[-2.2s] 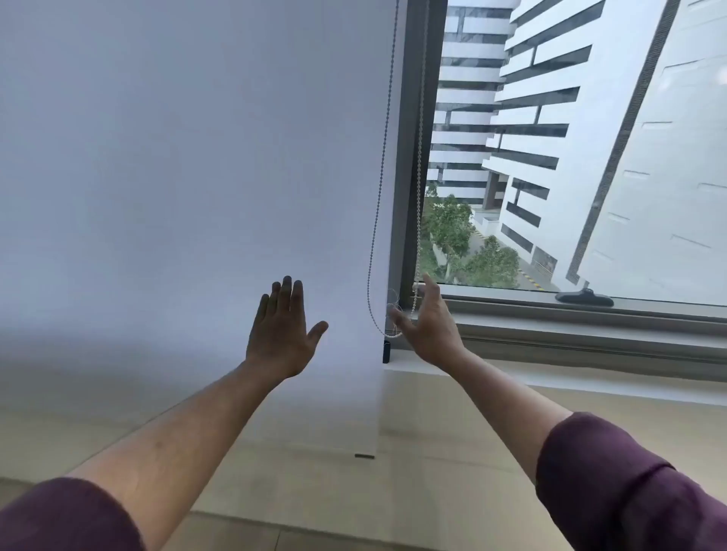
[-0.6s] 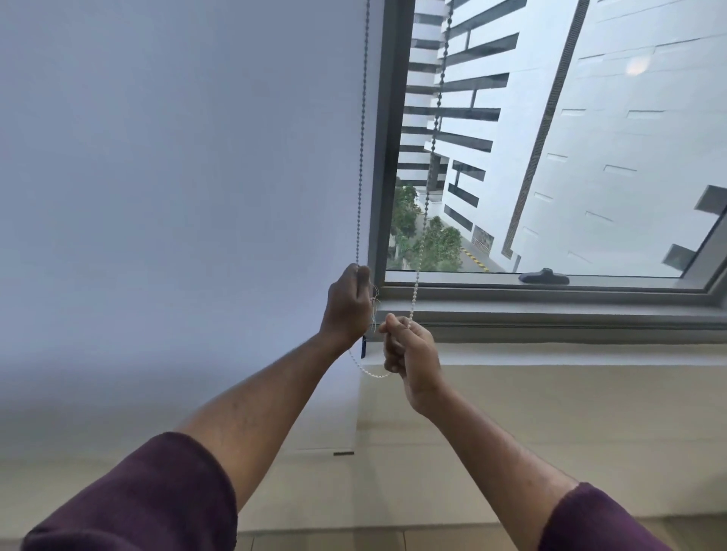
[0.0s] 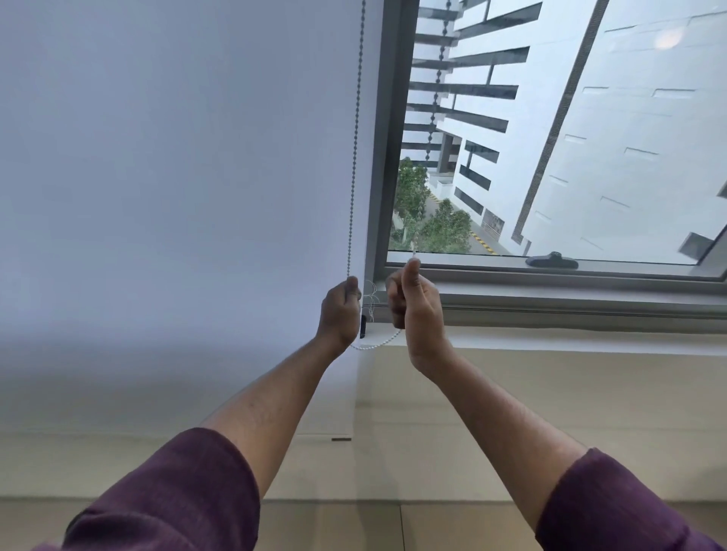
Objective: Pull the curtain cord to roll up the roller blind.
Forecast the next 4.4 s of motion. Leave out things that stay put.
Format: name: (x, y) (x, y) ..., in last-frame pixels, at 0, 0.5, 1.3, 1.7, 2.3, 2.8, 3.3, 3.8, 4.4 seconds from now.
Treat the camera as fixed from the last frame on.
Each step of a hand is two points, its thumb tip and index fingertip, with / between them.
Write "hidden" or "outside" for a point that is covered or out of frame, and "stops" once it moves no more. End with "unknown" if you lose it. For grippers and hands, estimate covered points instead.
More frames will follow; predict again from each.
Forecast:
white beaded cord loop: (418, 227) (396, 189) (440, 103) (450, 99) (423, 55) (394, 118) (403, 137) (415, 69) (389, 137)
light grey roller blind: (182, 218) (182, 218) (182, 218) (87, 130) (117, 107) (141, 130) (122, 115) (97, 103) (99, 110)
left hand: (349, 275)/(357, 304) (351, 298)/(355, 327) (361, 272)/(364, 304) (380, 203)/(359, 210) (422, 78)/(420, 116) (386, 187)/(393, 221) (398, 224)/(400, 255) (386, 221)/(403, 213) (392, 24)/(426, 32)
right hand: (412, 254)/(395, 303) (396, 211)/(376, 225) (441, 121)/(419, 138) (446, 126)/(424, 150) (411, 184)/(397, 202) (400, 255)/(387, 263) (420, 15)/(394, 9) (408, 100)/(393, 107) (387, 154)/(370, 171)

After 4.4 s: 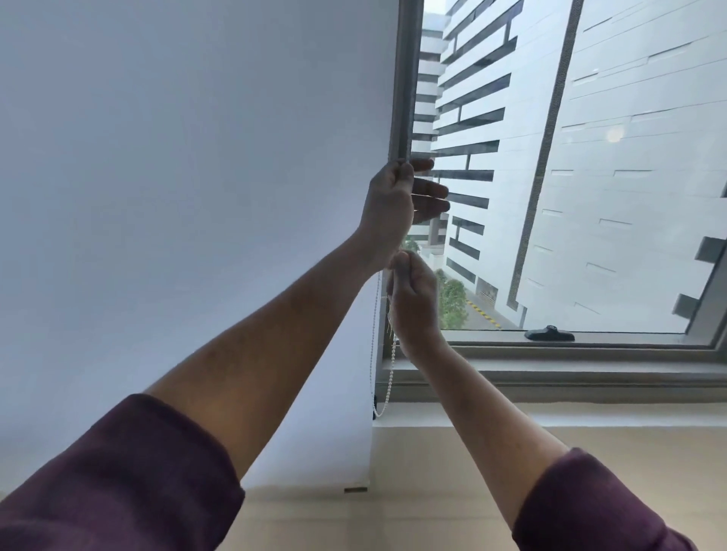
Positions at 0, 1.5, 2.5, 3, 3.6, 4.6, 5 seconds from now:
white beaded cord loop: (400, 244) (410, 221) (395, 228) (406, 257) (413, 218) (398, 228) (411, 253)
light grey roller blind: (191, 244) (195, 232) (207, 214) (210, 210) (202, 203) (201, 180) (204, 165)
left hand: (402, 172)/(426, 175) (400, 310)/(415, 325) (388, 259)/(399, 285) (398, 297)/(404, 322) (376, 255)/(392, 252) (391, 271)/(401, 294) (407, 313)/(412, 336)
right hand: (400, 258)/(388, 273) (411, 244)/(400, 252) (412, 299)/(393, 293) (418, 181)/(391, 182) (411, 247)/(399, 255) (404, 308)/(386, 302) (423, 188)/(399, 190)

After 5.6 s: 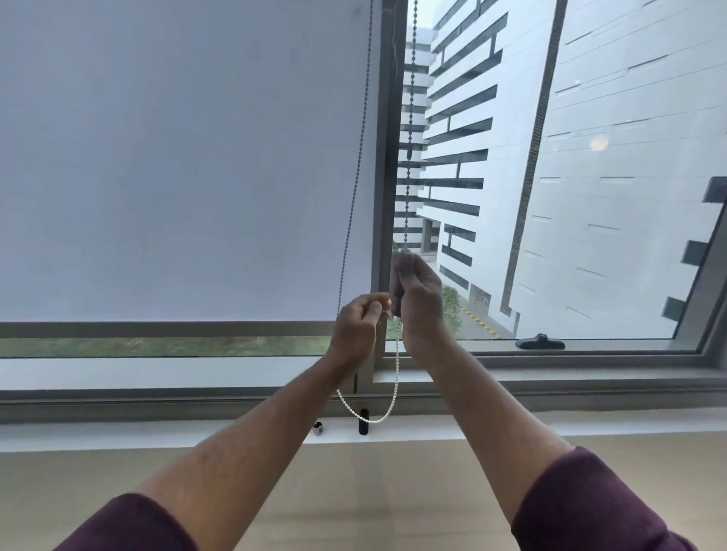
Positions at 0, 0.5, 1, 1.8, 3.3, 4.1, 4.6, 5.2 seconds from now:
white beaded cord loop: (407, 227) (398, 202) (404, 228) (406, 203) (368, 234) (442, 172) (433, 141) (399, 196)
light grey roller blind: (187, 167) (195, 158) (197, 141) (173, 119) (103, 17) outside outside outside
left hand: (375, 305)/(389, 303) (398, 211)/(408, 249) (399, 285)/(419, 314) (372, 305)/(395, 303) (363, 271)/(366, 304) (403, 224)/(423, 240) (411, 163)/(429, 230) (396, 227)/(413, 276)
right hand: (402, 263)/(393, 272) (392, 313)/(384, 327) (420, 267)/(398, 264) (407, 219)/(395, 236) (358, 148)/(347, 148) (437, 235)/(420, 250) (410, 318)/(405, 335) (417, 113)/(383, 116)

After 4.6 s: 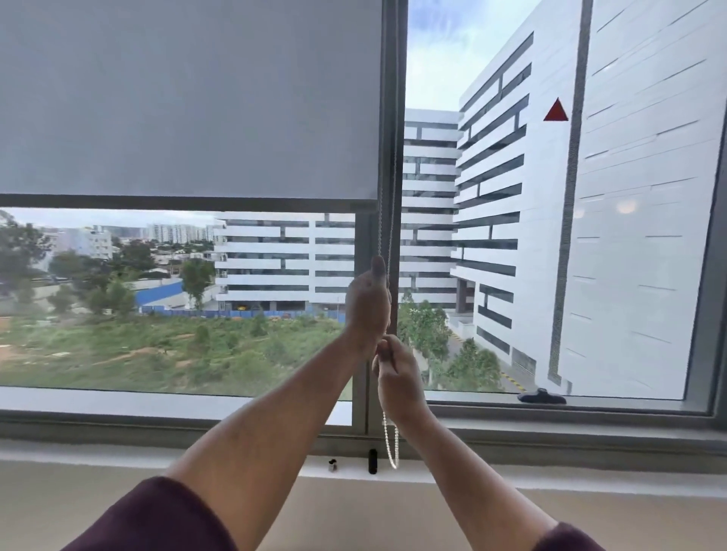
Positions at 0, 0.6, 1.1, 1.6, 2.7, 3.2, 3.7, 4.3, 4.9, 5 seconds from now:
white beaded cord loop: (390, 244) (371, 275) (380, 242) (376, 282) (378, 264) (382, 224) (379, 268) (368, 240) (388, 193) (385, 192)
light grey roller blind: (189, 105) (169, 90) (164, 82) (164, 56) (138, 11) outside outside outside outside outside
left hand: (376, 257)/(385, 294) (370, 292)/(380, 322) (378, 331)/(386, 325) (383, 240)/(381, 237) (377, 281)/(382, 302) (361, 262)/(377, 278) (360, 203)/(381, 220) (366, 268)/(377, 278) (376, 309)/(378, 322) (371, 306)/(378, 318)
right hand: (385, 352)/(376, 360) (379, 231)/(362, 231) (379, 270)/(364, 275) (376, 326)/(363, 336) (381, 200)/(362, 198) (382, 244)/(367, 247) (372, 300)/(356, 305) (383, 272)/(366, 268) (385, 222)/(372, 210) (384, 222)/(370, 212)

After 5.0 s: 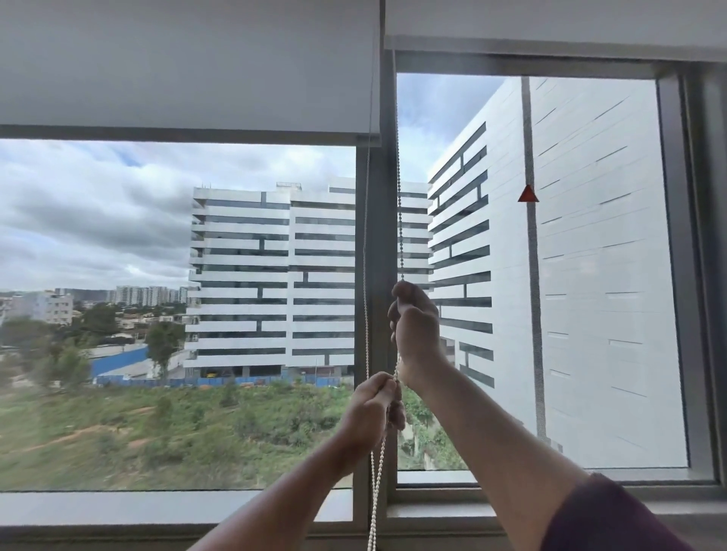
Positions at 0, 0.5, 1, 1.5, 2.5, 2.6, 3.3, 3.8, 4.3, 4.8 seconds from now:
white beaded cord loop: (401, 276) (389, 268) (391, 263) (392, 282) (404, 189) (399, 187) (388, 191) (399, 205) (393, 183) (396, 195)
light grey roller blind: (190, 70) (174, 39) (182, 32) (176, 27) outside outside outside outside outside outside
left hand: (389, 388)/(399, 402) (376, 293)/(398, 299) (381, 290)/(394, 293) (392, 315)/(402, 330) (381, 208)/(394, 224) (386, 185)/(401, 202) (379, 213)/(400, 195) (395, 243)/(414, 245) (391, 268)/(404, 288) (392, 286)/(406, 306)
right hand: (400, 304)/(389, 295) (387, 329)/(372, 329) (387, 373)/(374, 376) (412, 253)/(396, 253) (400, 224)/(384, 218) (398, 230)/(386, 235) (392, 250)/(381, 267) (403, 162)/(387, 176) (399, 218)/(378, 196) (400, 228)/(381, 217)

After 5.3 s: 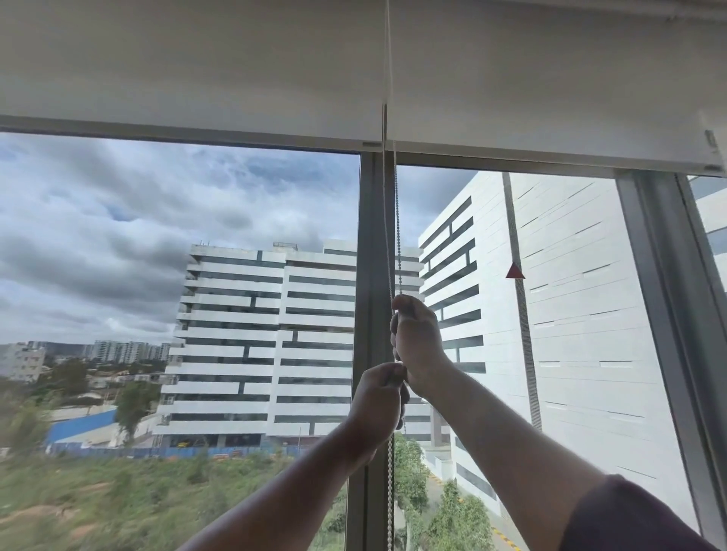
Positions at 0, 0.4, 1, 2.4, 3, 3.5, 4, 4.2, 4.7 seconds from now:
white beaded cord loop: (399, 282) (397, 283) (397, 285) (400, 297) (399, 295) (402, 317) (401, 419) (404, 454) (394, 501)
light grey roller blind: (191, 72) (182, 68) (183, 68) (207, 83) (209, 92) (209, 92) hidden hidden hidden
left hand: (395, 373)/(413, 395) (392, 378)/(408, 399) (394, 378)/(408, 397) (397, 408)/(417, 420) (397, 389)/(411, 405) (401, 402)/(415, 420) (397, 510)/(404, 523) outside outside
right hand: (403, 314)/(386, 306) (402, 318)/(385, 312) (403, 319)/(384, 310) (400, 337)/(383, 328) (403, 323)/(384, 323) (399, 340)/(388, 351) (388, 449)/(392, 438) (389, 499)/(393, 485) outside

